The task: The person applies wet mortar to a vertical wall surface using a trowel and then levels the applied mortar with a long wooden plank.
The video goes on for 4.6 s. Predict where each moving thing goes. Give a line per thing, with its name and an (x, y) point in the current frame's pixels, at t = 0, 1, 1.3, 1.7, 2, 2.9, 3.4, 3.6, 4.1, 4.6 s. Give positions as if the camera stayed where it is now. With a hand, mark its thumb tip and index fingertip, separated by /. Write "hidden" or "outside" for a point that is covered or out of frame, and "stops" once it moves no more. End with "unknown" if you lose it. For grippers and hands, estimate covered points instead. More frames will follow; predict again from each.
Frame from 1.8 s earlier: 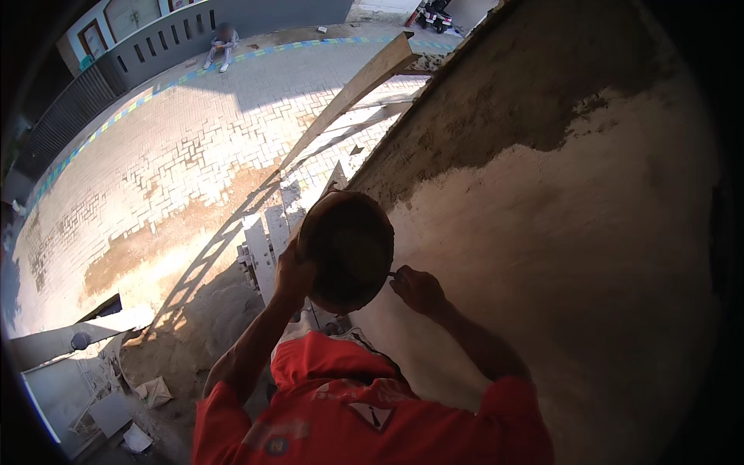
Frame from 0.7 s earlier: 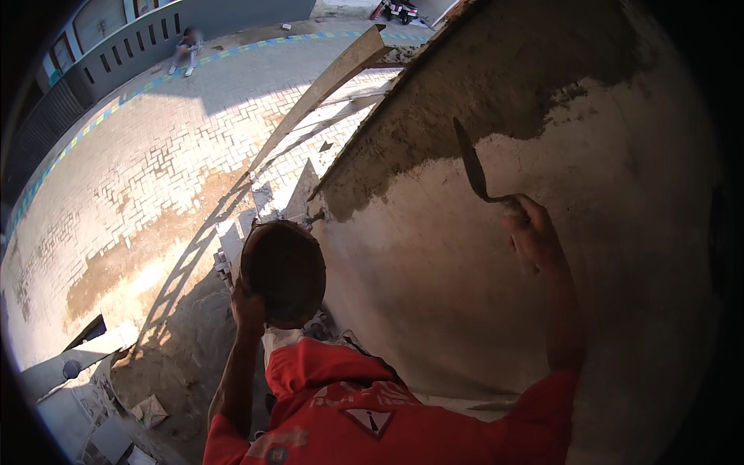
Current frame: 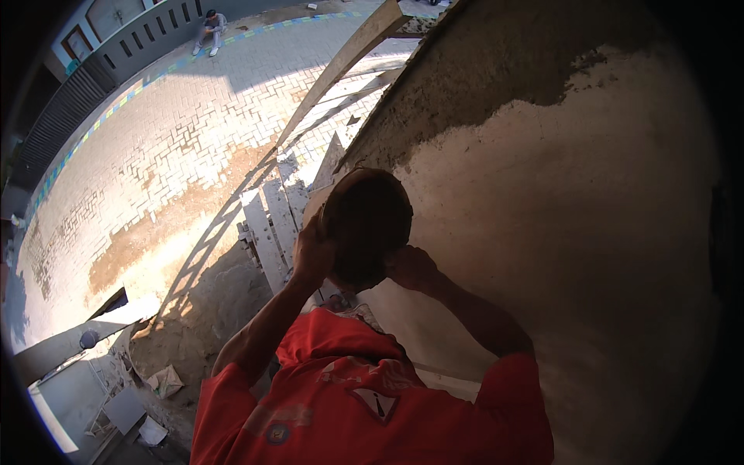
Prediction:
round mortar bucket: (365, 228) (334, 237) (323, 243) (340, 247) (377, 235) (340, 226) (343, 241) (350, 243) (347, 235) (303, 222)
steel trowel with wooden handle: (381, 258) (434, 165) (493, 113) (505, 163) (413, 230) (410, 170) (699, 149) (620, 169) (364, 243) (312, 218)
left hand: (337, 235)/(328, 212) (302, 250)/(296, 230) (292, 261)/(288, 241) (307, 264)/(303, 239) (343, 240)/(343, 214) (307, 239)/(303, 218) (312, 255)/(308, 234) (317, 257)/(315, 239) (324, 258)/(318, 239) (297, 242)/(286, 234)
right hand: (388, 270)/(391, 262) (555, 236)/(558, 183) (548, 151)/(538, 137) (550, 214)/(546, 190) (445, 250)/(439, 242) (507, 231)/(514, 194) (704, 173)/(705, 170) (641, 213)/(646, 194) (373, 252)/(366, 238) (409, 326)/(405, 328)

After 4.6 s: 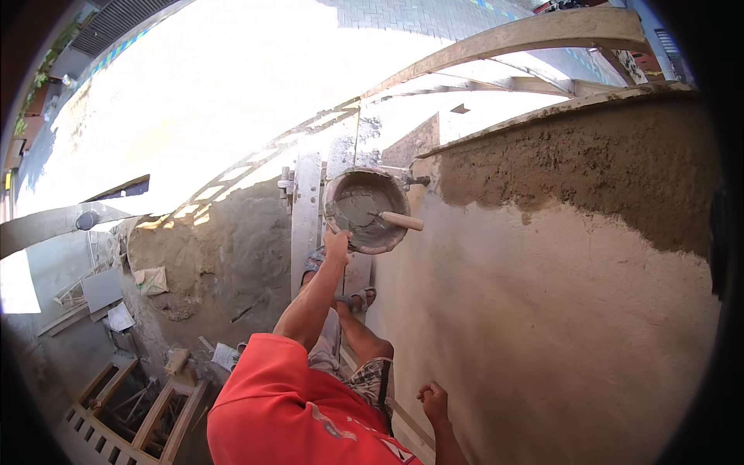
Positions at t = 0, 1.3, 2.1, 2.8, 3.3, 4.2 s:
round mortar bucket: (367, 210) (344, 201) stops
long wooden screed plank: (409, 428) (438, 446) (504, 430) (553, 409) (595, 395) (621, 411)
left hand: (349, 234)/(340, 216) (422, 308)/(427, 292) (434, 443)/(432, 435) (568, 360)/(554, 359) (611, 307)/(592, 302) (642, 320)/(626, 312)
right hand: (426, 392)/(421, 393) (422, 428)/(421, 446) (459, 446)/(491, 438) (494, 464)/(514, 462) outside/(545, 464) outside

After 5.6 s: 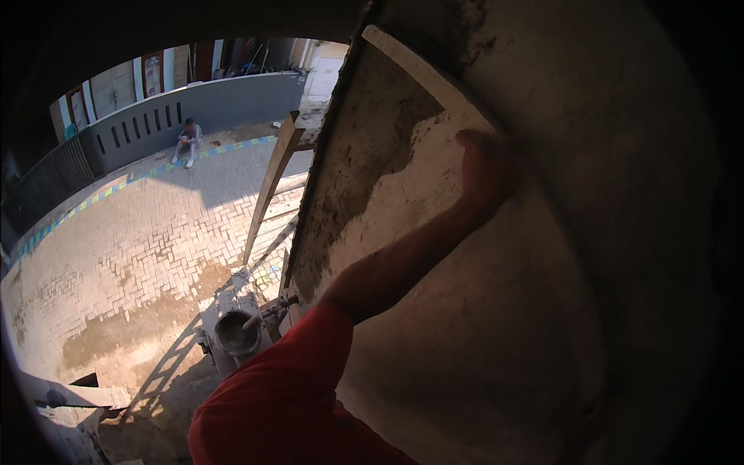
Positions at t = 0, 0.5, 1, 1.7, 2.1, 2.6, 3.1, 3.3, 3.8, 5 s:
long wooden screed plank: (541, 209) (582, 188) (600, 206) (396, 307) (283, 340) (228, 366) (209, 402) (198, 396) (275, 349) (459, 296)
left hand: (510, 149)/(476, 140) (536, 124)/(518, 99) (576, 147)/(564, 125) (373, 266)/(363, 261) (245, 302)/(248, 297) (171, 333)/(175, 328) (158, 424)/(156, 394) (140, 408)/(140, 386) (184, 300)/(208, 293) (427, 251)/(426, 260)
right hand: (594, 400)/(611, 382) (619, 386)/(639, 369) (610, 412)/(634, 396) outside/(482, 422) (391, 441)/(385, 418) (340, 418)/(322, 408) (268, 398)/(230, 388) (266, 403)/(233, 378) (359, 397)/(347, 359) (530, 403)/(542, 376)

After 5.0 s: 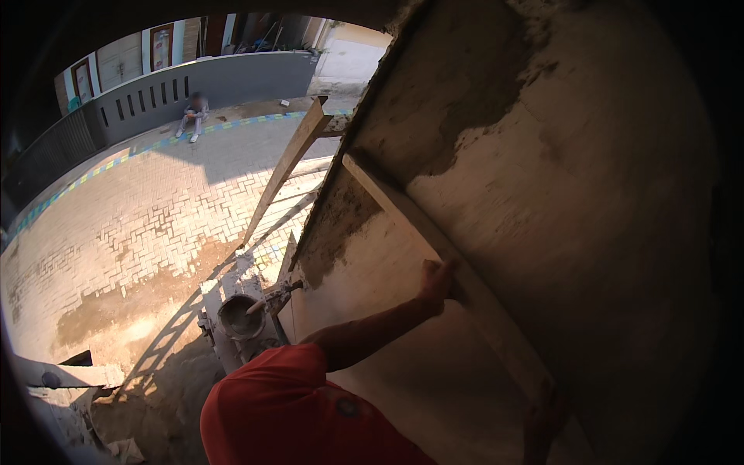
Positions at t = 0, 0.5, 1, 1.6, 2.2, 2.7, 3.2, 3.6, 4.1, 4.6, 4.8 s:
long wooden screed plank: (482, 302) (502, 275) (524, 271) (605, 261) (542, 283) (600, 231) (627, 237) (638, 281) (566, 265) (592, 225) (601, 223)
left hand: (458, 256)/(453, 264) (487, 228)/(475, 232) (510, 215)/(494, 214) (601, 216)/(571, 202) (519, 226)/(499, 229) (597, 173)/(565, 170) (622, 192)/(605, 159) (653, 259)/(625, 229) (555, 216)/(536, 215) (587, 164)/(569, 168) (595, 161)/(576, 165)
right hand: (534, 407)/(548, 383) (546, 394)/(568, 376) (562, 394)/(586, 373) (605, 408)/(628, 384) (586, 401)/(599, 373) (612, 392)/(631, 370) (622, 391)/(640, 378) (596, 429)/(615, 421) (599, 403)/(616, 380) (617, 385)/(634, 370) (620, 388)/(638, 375)

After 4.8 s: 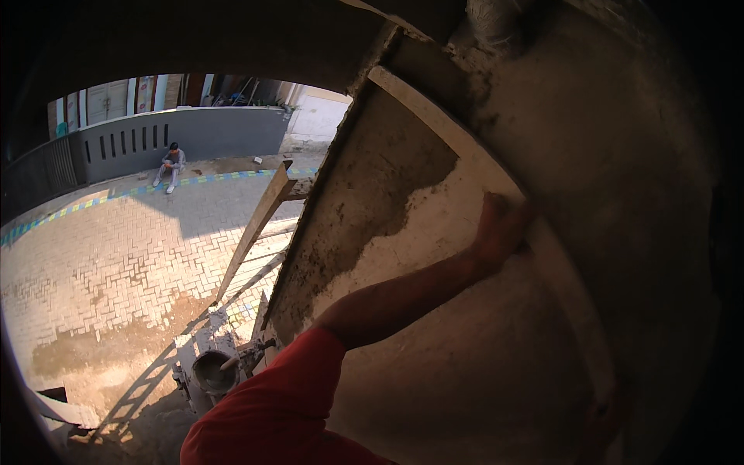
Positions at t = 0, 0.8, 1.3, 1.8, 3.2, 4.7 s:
long wooden screed plank: (552, 256) (602, 285) (472, 371) (478, 348) (589, 290) (498, 296)
left hand: (534, 201)/(519, 207) (613, 266)/(575, 240) (453, 335)/(441, 331) (454, 305)/(448, 298) (591, 264)/(562, 232) (474, 251)/(469, 254)
right hand: (603, 401)/(620, 384) (602, 439)/(617, 433) (536, 452)/(550, 436) (532, 436)/(551, 421) (588, 438)/(607, 420) (565, 418)/(573, 389)

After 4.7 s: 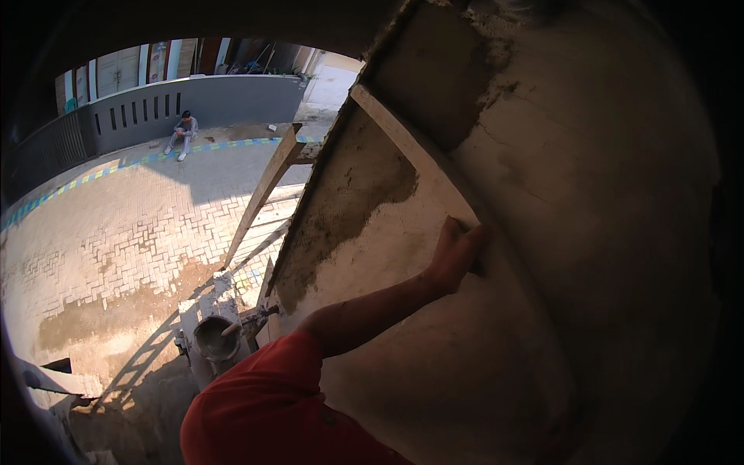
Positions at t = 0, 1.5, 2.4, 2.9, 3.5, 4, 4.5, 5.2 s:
long wooden screed plank: (509, 279) (514, 320) (263, 381) (195, 388) (184, 411) (177, 394) (181, 408) (188, 354)
left hand: (488, 226)/(483, 230) (521, 304)/(498, 287) (224, 347)/(232, 343) (134, 368)/(139, 349) (133, 424)/(131, 396) (161, 422)/(171, 402) (141, 421)/(144, 398) (134, 328)/(148, 313)
right hand: (563, 420)/(576, 390) outside/(545, 442) (347, 452)/(338, 435) (262, 421)/(232, 388) (227, 423)/(193, 403) (251, 417)/(214, 385) (218, 417)/(194, 398) (290, 403)/(276, 378)

